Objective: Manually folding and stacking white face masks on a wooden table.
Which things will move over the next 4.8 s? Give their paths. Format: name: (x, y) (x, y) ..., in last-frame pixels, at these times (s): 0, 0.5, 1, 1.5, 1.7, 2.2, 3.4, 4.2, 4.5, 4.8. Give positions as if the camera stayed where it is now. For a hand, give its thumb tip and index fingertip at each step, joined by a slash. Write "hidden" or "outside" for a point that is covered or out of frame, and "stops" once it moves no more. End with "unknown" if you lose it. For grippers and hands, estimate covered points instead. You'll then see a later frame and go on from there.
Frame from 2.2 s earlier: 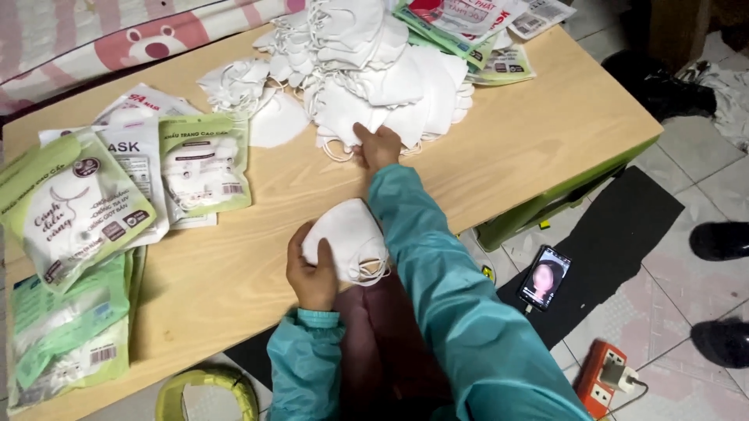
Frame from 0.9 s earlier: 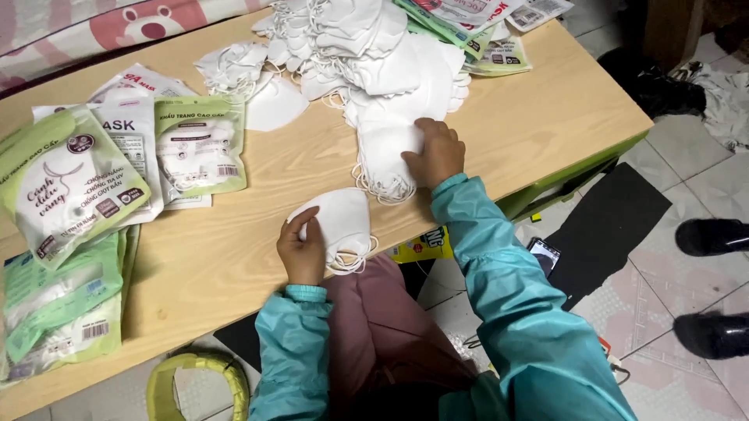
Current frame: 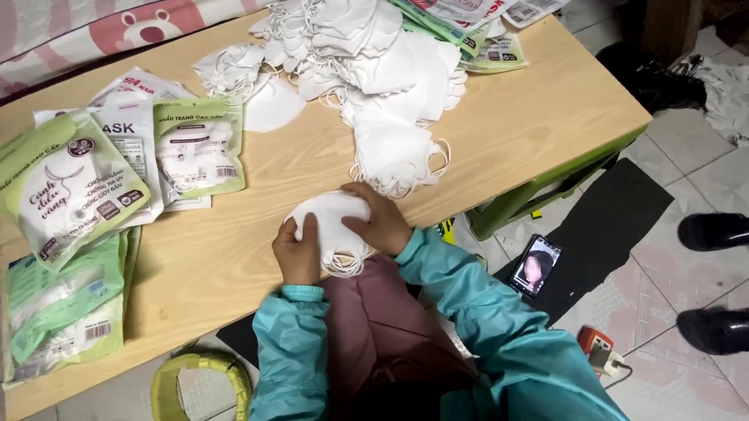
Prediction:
left hand: (312, 218)/(311, 213) (311, 220)/(286, 196) (287, 215)/(309, 207) (308, 219)/(309, 204) (307, 217)/(309, 204) (307, 215)/(310, 205) stops
right hand: (342, 218)/(342, 185) (409, 151)/(420, 130) (366, 187)/(378, 178) (400, 157)/(420, 137) (397, 156)/(421, 130) (402, 141)/(407, 137) (400, 157)/(415, 145) (400, 155)/(414, 137) (404, 156)/(413, 146) (422, 132)/(429, 124)

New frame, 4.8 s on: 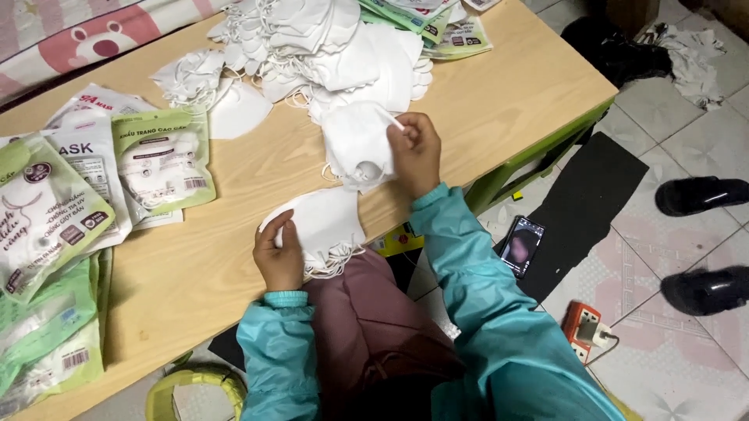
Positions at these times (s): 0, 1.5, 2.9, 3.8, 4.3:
stack of white face masks: (321, 228) (317, 229) (284, 184) (276, 172) (276, 172)
left hand: (291, 224)/(292, 213) (296, 223)/(293, 214) (249, 182)/(243, 175) (268, 218)/(273, 208) (272, 217)/(273, 211)
right hand: (393, 127)/(399, 119) (385, 143)/(392, 135) (385, 141)/(392, 131) (345, 182)/(343, 169) (337, 184)/(341, 177)

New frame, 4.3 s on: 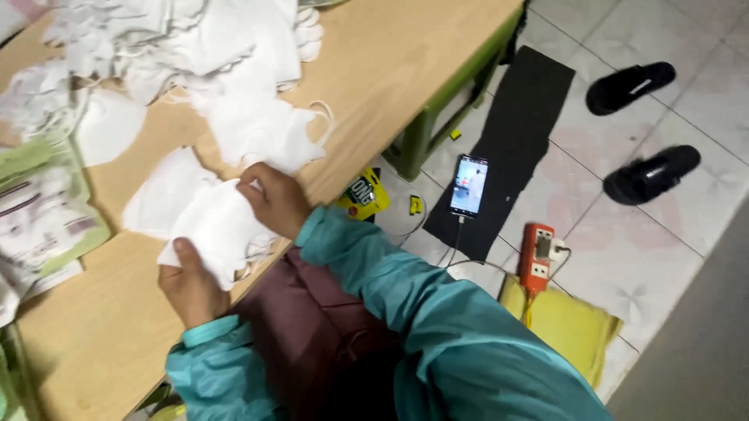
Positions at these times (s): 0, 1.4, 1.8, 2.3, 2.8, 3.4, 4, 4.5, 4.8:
stack of white face masks: (220, 230) (226, 235) (236, 240) (235, 239) (234, 235) (227, 237) (234, 238) (246, 249) (231, 236)
left hand: (176, 245)/(179, 236) (199, 236)/(138, 229) (201, 243)/(197, 224) (164, 247)/(192, 233) (207, 237)/(207, 226) (196, 236)/(191, 231) (208, 238)/(177, 224) (202, 234)/(204, 228) (204, 237)/(198, 230)
right hand: (240, 189)/(242, 180) (271, 122)/(283, 104) (276, 110)/(276, 106) (263, 174)/(257, 170) (273, 117)/(280, 91) (240, 204)/(237, 195) (307, 165)/(300, 150) (252, 211)/(250, 205) (240, 234)/(228, 227)

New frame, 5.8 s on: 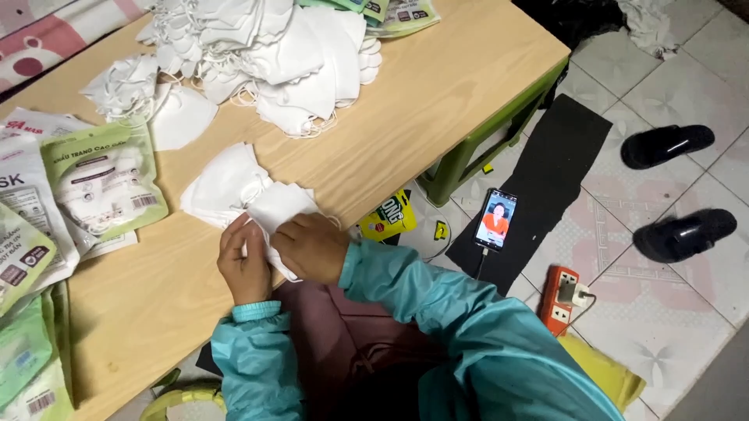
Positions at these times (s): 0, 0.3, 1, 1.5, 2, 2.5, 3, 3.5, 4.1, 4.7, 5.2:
stack of white face masks: (283, 216) (283, 214) (290, 232) (291, 233) (284, 233) (287, 234) (292, 243) (289, 233) (291, 234) (294, 240) (290, 233)
left hand: (256, 229)/(259, 225) (269, 232)/(263, 223) (262, 230)/(260, 231) (258, 228)/(261, 224) (248, 230)/(252, 226) (260, 235)/(239, 213) (226, 238)/(256, 228) (258, 231)/(258, 226) (260, 233)/(258, 228) (247, 231)/(257, 224) (269, 230)/(256, 219)
right hand: (276, 249)/(278, 241) (293, 253)/(276, 239) (327, 108)/(332, 110) (351, 137)/(346, 131) (310, 190)/(308, 187) (334, 115)/(335, 121) (313, 194)/(322, 211) (335, 107)/(340, 108) (340, 133)/(344, 137) (341, 165)/(345, 159) (318, 213)/(320, 214)

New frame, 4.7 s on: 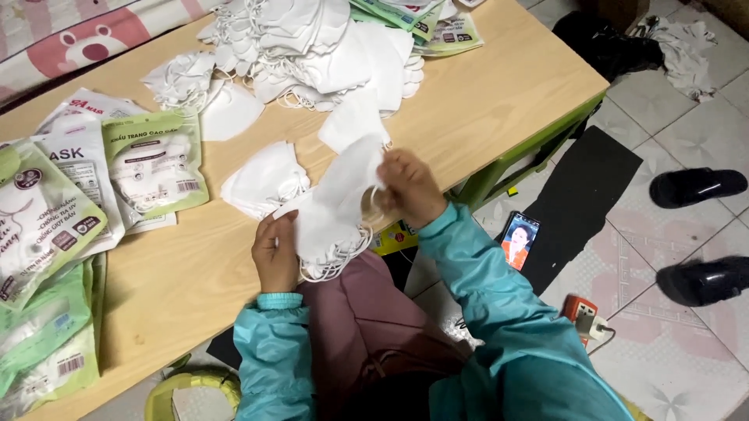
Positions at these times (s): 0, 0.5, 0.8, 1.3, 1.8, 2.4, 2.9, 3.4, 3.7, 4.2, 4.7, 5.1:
stack of white face masks: (328, 234) (325, 227) (326, 229) (325, 229) (326, 229) (329, 234) (322, 222) (349, 171) (361, 148) stops
white folded face mask: hidden hidden hidden hidden hidden hidden hidden hidden hidden (254, 228) (252, 254) (251, 253)
white folded face mask: (352, 122) (352, 122) (351, 129) (346, 134) (349, 132) (329, 201) (320, 212) hidden hidden hidden hidden hidden
left hand: (285, 221)/(294, 215) (305, 222)/(295, 210) (304, 224)/(301, 216) (303, 225)/(300, 217) (302, 225)/(300, 217) (289, 222)/(295, 219) (295, 220)/(296, 220) (322, 170)/(311, 172) (327, 140)/(316, 128) (210, 249)/(221, 244) (202, 265)/(221, 269) (206, 263)/(217, 257)
right hand: (382, 168)/(386, 162) (353, 211)/(354, 213) (368, 136)/(384, 128) (366, 143)/(376, 137) (386, 133)/(384, 128) (371, 195)/(368, 192) (352, 215)/(351, 213) (400, 230)/(401, 215) (410, 257)/(410, 243) (390, 279)/(386, 267) (284, 218)/(280, 197) (269, 207)/(269, 179)

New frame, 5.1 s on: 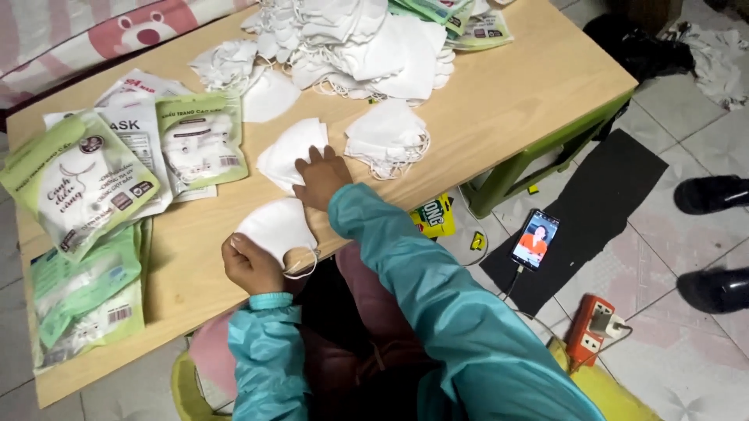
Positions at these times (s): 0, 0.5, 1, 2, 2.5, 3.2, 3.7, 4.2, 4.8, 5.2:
stack of white face masks: (293, 153) (315, 185) (320, 179) (318, 206) (332, 207) (302, 190) stops
white folded face mask: (277, 230) (261, 229) (263, 222) (265, 216) (266, 213) (284, 204) (252, 185) (242, 183) (251, 185) (244, 180)
left hand: (236, 236)/(246, 233) (220, 245)/(231, 242) (224, 236)/(232, 235) unknown
right hand: (295, 189)/(296, 163) (325, 221)/(321, 195) (324, 219)/(321, 186) (318, 172)/(314, 166) (335, 184)/(332, 174) (304, 182)/(304, 180) (325, 191)/(320, 165) (329, 166)/(327, 160) (328, 195)/(322, 168) (330, 183)/(329, 169)

